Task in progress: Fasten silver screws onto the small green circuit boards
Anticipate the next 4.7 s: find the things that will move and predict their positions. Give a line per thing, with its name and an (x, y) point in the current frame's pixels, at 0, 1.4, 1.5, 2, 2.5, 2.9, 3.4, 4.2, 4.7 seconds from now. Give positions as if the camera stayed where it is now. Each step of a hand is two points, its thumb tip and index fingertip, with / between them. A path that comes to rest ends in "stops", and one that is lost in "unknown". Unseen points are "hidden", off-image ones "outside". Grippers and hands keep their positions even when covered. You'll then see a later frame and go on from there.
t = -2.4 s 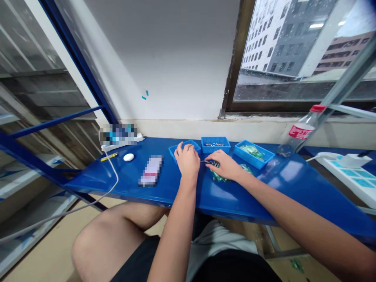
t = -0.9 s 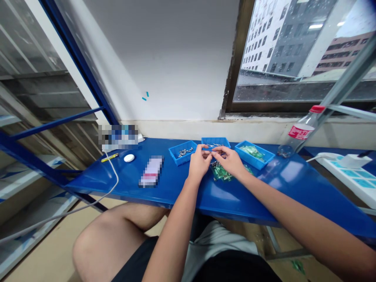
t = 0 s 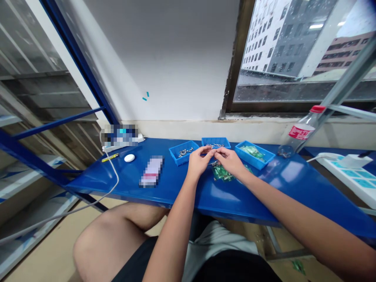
thin silver screwdriver: (213, 151) (212, 154) (212, 153) (213, 151) (213, 150) (214, 151) (212, 153) (219, 144) (219, 146)
left hand: (214, 151)/(212, 148) (213, 157)/(209, 155) (213, 156)/(209, 154) (213, 151)/(210, 148) (208, 149)/(210, 146) (211, 151)/(206, 141) (214, 157)/(210, 143) (212, 156)/(214, 152) (214, 165)/(218, 161)
right hand: (214, 154)/(212, 156) (214, 154)/(213, 154) (214, 153)/(214, 153) (214, 154)/(212, 155) (216, 152)/(214, 154) (216, 151)/(214, 152) (214, 154)/(213, 154) (218, 148)/(217, 151) (220, 145)/(220, 153)

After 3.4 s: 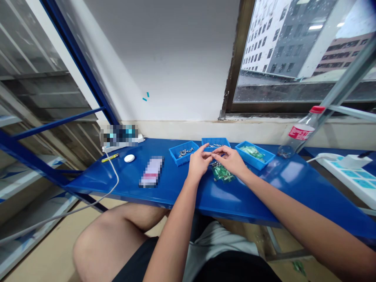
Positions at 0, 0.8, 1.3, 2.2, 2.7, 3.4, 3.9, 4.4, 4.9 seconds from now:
thin silver screwdriver: (212, 154) (219, 144) (219, 146) (214, 151) stops
left hand: (214, 157)/(210, 144) (212, 156)/(214, 153) (214, 165)/(218, 161) (213, 155)/(212, 149) (215, 155)/(217, 155) (211, 158)/(213, 152) (214, 156)/(215, 154) (211, 157)/(212, 150) (212, 158)/(214, 155)
right hand: (214, 155)/(213, 154) (218, 148)/(217, 151) (220, 146)/(220, 153) (217, 157)/(214, 153) stops

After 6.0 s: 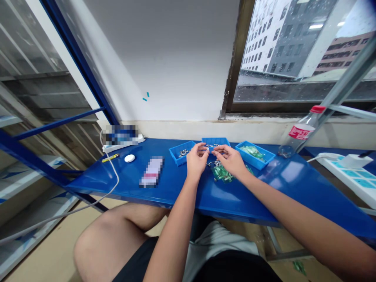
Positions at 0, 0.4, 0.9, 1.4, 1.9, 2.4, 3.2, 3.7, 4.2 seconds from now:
thin silver screwdriver: (211, 151) (210, 154) (206, 161) (213, 153) stops
left hand: (208, 152)/(206, 145) (195, 145)/(195, 142) (197, 147)/(193, 141) (208, 151)/(210, 148) (216, 158)/(219, 155) (212, 157)/(214, 149) (212, 158)/(213, 153) (215, 155)/(216, 156) (212, 157)/(213, 154)
right hand: (214, 153)/(214, 151) (214, 156)/(212, 155) (211, 165)/(207, 165) (215, 155)/(214, 150) (217, 154)/(215, 151) (217, 159)/(214, 152) (214, 157)/(214, 154) stops

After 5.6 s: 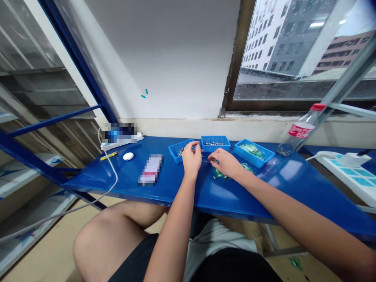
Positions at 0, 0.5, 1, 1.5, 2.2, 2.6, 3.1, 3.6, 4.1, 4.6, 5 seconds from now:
thin silver screwdriver: (206, 161) (213, 153) (213, 151) (214, 150) (212, 148) (214, 148) (211, 152) (213, 150) (214, 150) (219, 142) (218, 141)
left hand: (198, 146)/(200, 144) (203, 144)/(204, 149) (212, 152)/(214, 152) (214, 156)/(217, 154) (212, 150)/(208, 144) (213, 150)/(214, 147) (213, 157)/(210, 142) (212, 150)/(205, 139) (214, 150)/(215, 150) (217, 157)/(219, 156) (226, 171)/(225, 162)
right hand: (212, 162)/(208, 162) (216, 156)/(215, 153) (213, 153)/(215, 151) (215, 152)/(216, 148) (213, 155)/(210, 145) (216, 152)/(214, 150) (214, 154)/(212, 153) (214, 151)/(213, 153) (214, 153)/(214, 153) (219, 144)/(215, 148) (219, 141)/(216, 149)

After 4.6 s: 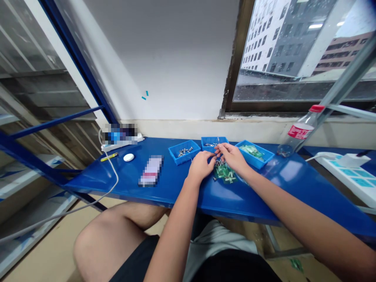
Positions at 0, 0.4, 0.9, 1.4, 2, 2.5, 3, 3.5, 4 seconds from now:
bunch of small green circuit boards: (225, 173) (225, 171) (216, 163) (214, 159) (212, 155) (214, 154) (212, 150) (213, 153) (212, 148)
left hand: (216, 158)/(218, 157) (226, 172)/(225, 163) (216, 160)/(217, 159) (212, 153)/(215, 153) (212, 151)/(208, 144) (218, 158)/(218, 151) (213, 151)/(212, 145) (217, 152)/(215, 150) (212, 151)/(210, 146)
right hand: (218, 145)/(215, 150) (218, 142)/(216, 150) (218, 146)/(217, 151) (215, 151)/(213, 150) (214, 152)/(217, 149) (219, 145)/(218, 146) (216, 150)/(215, 148) (215, 155)/(215, 149) (215, 150)/(215, 146)

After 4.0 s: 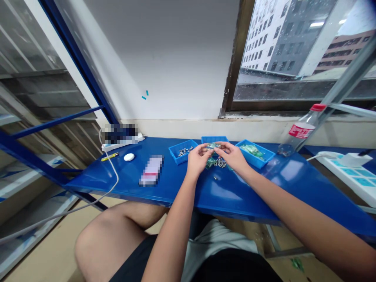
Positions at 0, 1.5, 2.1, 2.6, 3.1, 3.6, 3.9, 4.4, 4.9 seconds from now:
bunch of small green circuit boards: (213, 147) (209, 148) (212, 148) (212, 148) (212, 149) (236, 133) (247, 147) (250, 149) (253, 151)
small green circuit board: (210, 163) (210, 163) (210, 163) (210, 163) (210, 163) (209, 158) (209, 161) (210, 156) (218, 152)
left hand: (213, 151)/(210, 146) (211, 151)/(212, 149) (210, 152)/(210, 147) (208, 148)/(210, 147) (210, 146)/(211, 148) (213, 155)/(213, 153) (215, 162)/(215, 155) (212, 153)/(212, 147) (217, 153)/(213, 147)
right hand: (215, 150)/(215, 145) (213, 155)/(212, 149) (216, 150)/(217, 147) (219, 150)/(216, 149) (218, 150)/(215, 149) (234, 137)/(234, 132) (248, 144)/(244, 143) (231, 148)/(230, 144) (220, 154)/(222, 149)

